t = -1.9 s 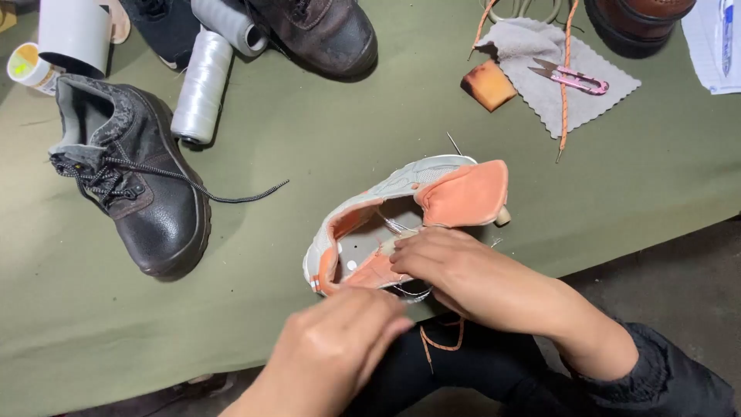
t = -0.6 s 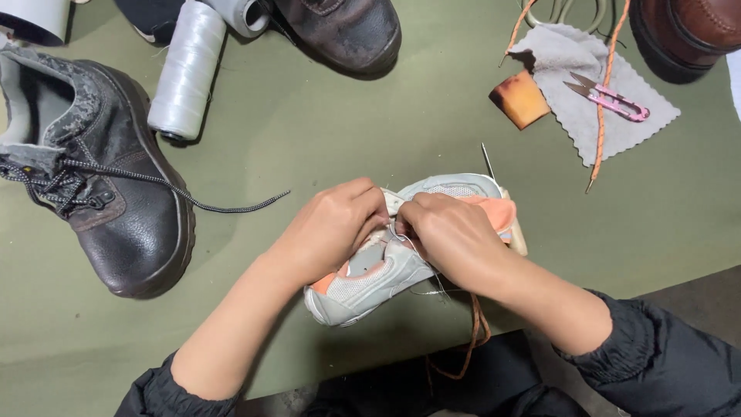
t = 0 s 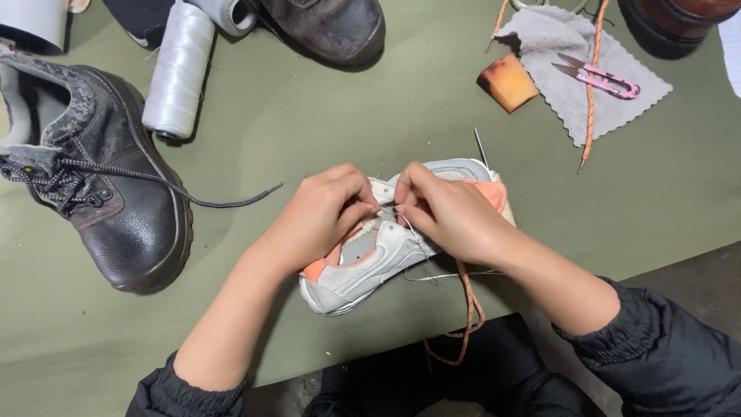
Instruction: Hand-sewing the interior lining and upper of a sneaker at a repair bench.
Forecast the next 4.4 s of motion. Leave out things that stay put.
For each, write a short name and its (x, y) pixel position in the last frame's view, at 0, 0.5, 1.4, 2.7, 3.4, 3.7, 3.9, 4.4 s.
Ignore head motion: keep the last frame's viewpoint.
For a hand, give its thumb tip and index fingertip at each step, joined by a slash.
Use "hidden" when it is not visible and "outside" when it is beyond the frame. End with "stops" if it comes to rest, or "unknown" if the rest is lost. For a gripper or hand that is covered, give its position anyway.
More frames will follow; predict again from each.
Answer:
grey and orange sneaker: (391, 241) (390, 238) (409, 240) (395, 237) stops
white sewing thread: (403, 220) (393, 189) (390, 197) (392, 208) (392, 210) (385, 199) (385, 195) (400, 197)
left hand: (371, 207)/(364, 209) (372, 212)/(356, 220) (382, 213)/(382, 211) (376, 227)/(376, 207) (386, 203)/(372, 209) (383, 195)/(376, 202) (380, 195)/(377, 198) (379, 218)/(381, 219)
right hand: (405, 213)/(404, 203) (421, 183)/(425, 206) (425, 234)/(422, 221) (401, 215)/(399, 216) (399, 234)/(396, 221) (382, 231)/(385, 221) (381, 222)/(395, 227) (390, 220)/(402, 231)

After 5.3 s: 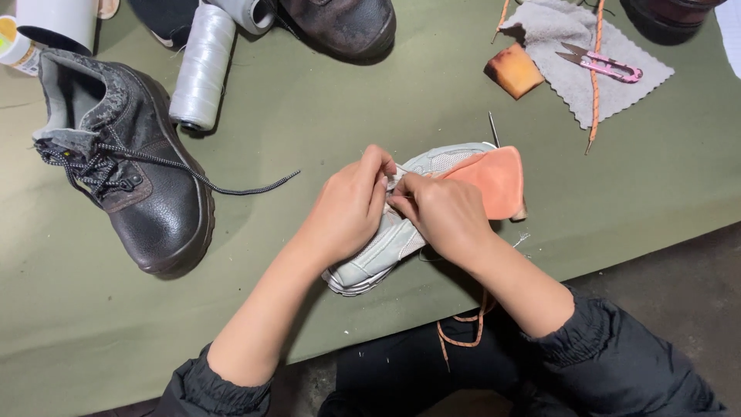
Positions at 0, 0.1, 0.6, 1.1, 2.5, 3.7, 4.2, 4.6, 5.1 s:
left hand: (380, 182)/(388, 176) (382, 185)/(389, 179) (376, 180)/(389, 175) (382, 187)/(390, 184) (387, 192)/(384, 202) (388, 183)/(382, 200) (394, 188)/(380, 198) (392, 196)/(377, 206) (391, 210)/(379, 224)
right hand: (397, 201)/(406, 201) (400, 203)/(409, 203) (411, 206)/(412, 202) (405, 208)/(406, 201) (413, 195)/(414, 196) (421, 203)/(422, 193) (403, 202)/(408, 198) (417, 202)/(423, 203) (419, 190)/(424, 197)

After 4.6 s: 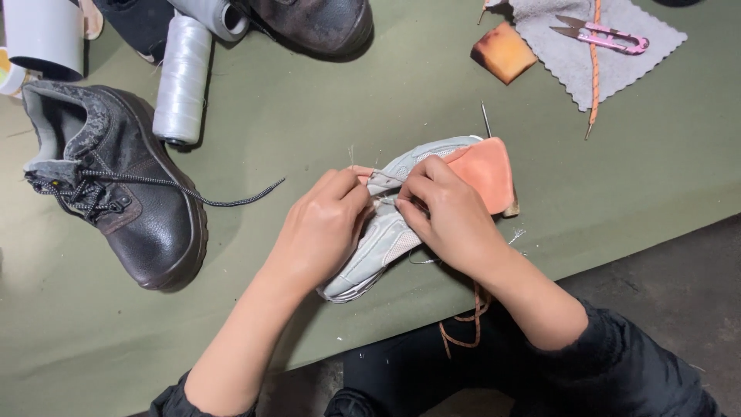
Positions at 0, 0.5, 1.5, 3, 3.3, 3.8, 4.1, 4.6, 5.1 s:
white sewing thread: (380, 176) (365, 177) (363, 180) (370, 194) (373, 190) (383, 185) (382, 184) (374, 197) (382, 194)
left hand: (370, 202)/(355, 214) (368, 218)/(358, 232) (361, 210)/(358, 223) (357, 198)/(352, 213) (355, 197)/(356, 209) (377, 184)/(372, 203) (376, 185)/(365, 204) (367, 205)/(359, 215) (372, 192)/(364, 201)
right hand: (400, 204)/(407, 205) (403, 190)/(409, 198) (388, 206)/(402, 209) (384, 198)/(370, 193) (382, 200)/(377, 190) (383, 206)/(381, 198) (384, 211)/(379, 199) (383, 202)/(378, 196) (387, 204)/(381, 199)

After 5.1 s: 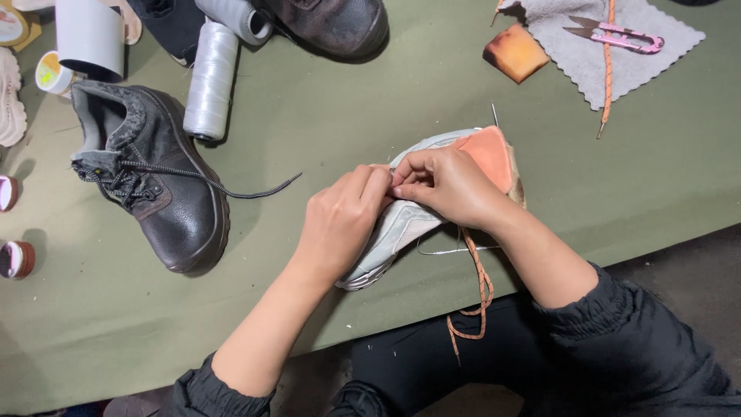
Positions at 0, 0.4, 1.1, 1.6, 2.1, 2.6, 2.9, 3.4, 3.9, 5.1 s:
right hand: (396, 195)/(390, 190) (397, 198)/(394, 194) (400, 180)/(398, 180) (408, 192)/(410, 173) (408, 201)/(404, 193) (400, 196)/(401, 194) (402, 192)/(402, 193) (405, 189)/(407, 198) (402, 189)/(405, 198) (394, 194)/(401, 196)

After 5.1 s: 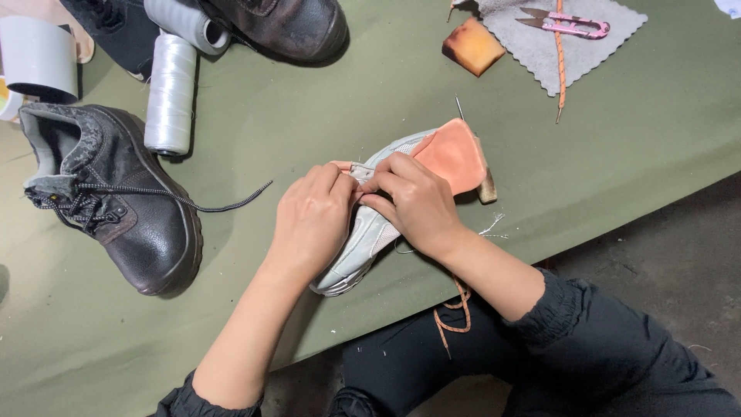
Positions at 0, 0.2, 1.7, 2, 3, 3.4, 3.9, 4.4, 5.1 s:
grey and orange sneaker: (382, 213) (380, 212) (388, 206) (384, 211) (378, 212) (375, 210) (382, 214) (387, 190) (386, 195)
white sewing thread: (360, 188) (366, 190) (382, 190) (363, 191) (359, 190) (358, 183) (361, 189) (351, 203) (375, 209)
left hand: (357, 188)/(348, 194) (357, 187)/(346, 196) (334, 187)/(345, 203) (340, 188)/(344, 201) (331, 196)/(335, 198) (330, 192)/(334, 192) (339, 203)/(330, 205) (334, 190)/(347, 200) (324, 189)/(333, 179)
right hand: (365, 194)/(373, 195) (374, 196)/(384, 199) (503, 120)/(505, 115) (376, 196)/(371, 190) (384, 191)/(383, 194) (388, 185)/(384, 188) (399, 188)/(387, 184) (348, 214)/(334, 211) (561, 45)/(565, 19)

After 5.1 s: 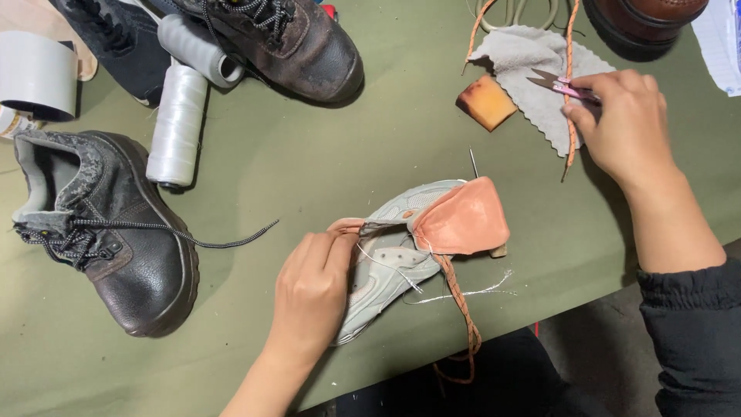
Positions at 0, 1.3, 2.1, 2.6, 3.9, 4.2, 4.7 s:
pink thread snips: (567, 88) (593, 90) (593, 90) (593, 90) (598, 89) (591, 79) (537, 215)
left hand: (336, 242)/(347, 234) (367, 243)/(346, 249) (343, 246)/(345, 243) (343, 239)/(342, 246) (369, 234)/(345, 213) (366, 230)/(341, 214) (364, 224)/(344, 204)
right hand: (569, 108)/(573, 84) (398, 240)/(402, 239) (406, 218)/(420, 239) (406, 227)/(411, 238) (605, 110)/(610, 83) (635, 101)/(619, 84) (515, 232)/(518, 218)

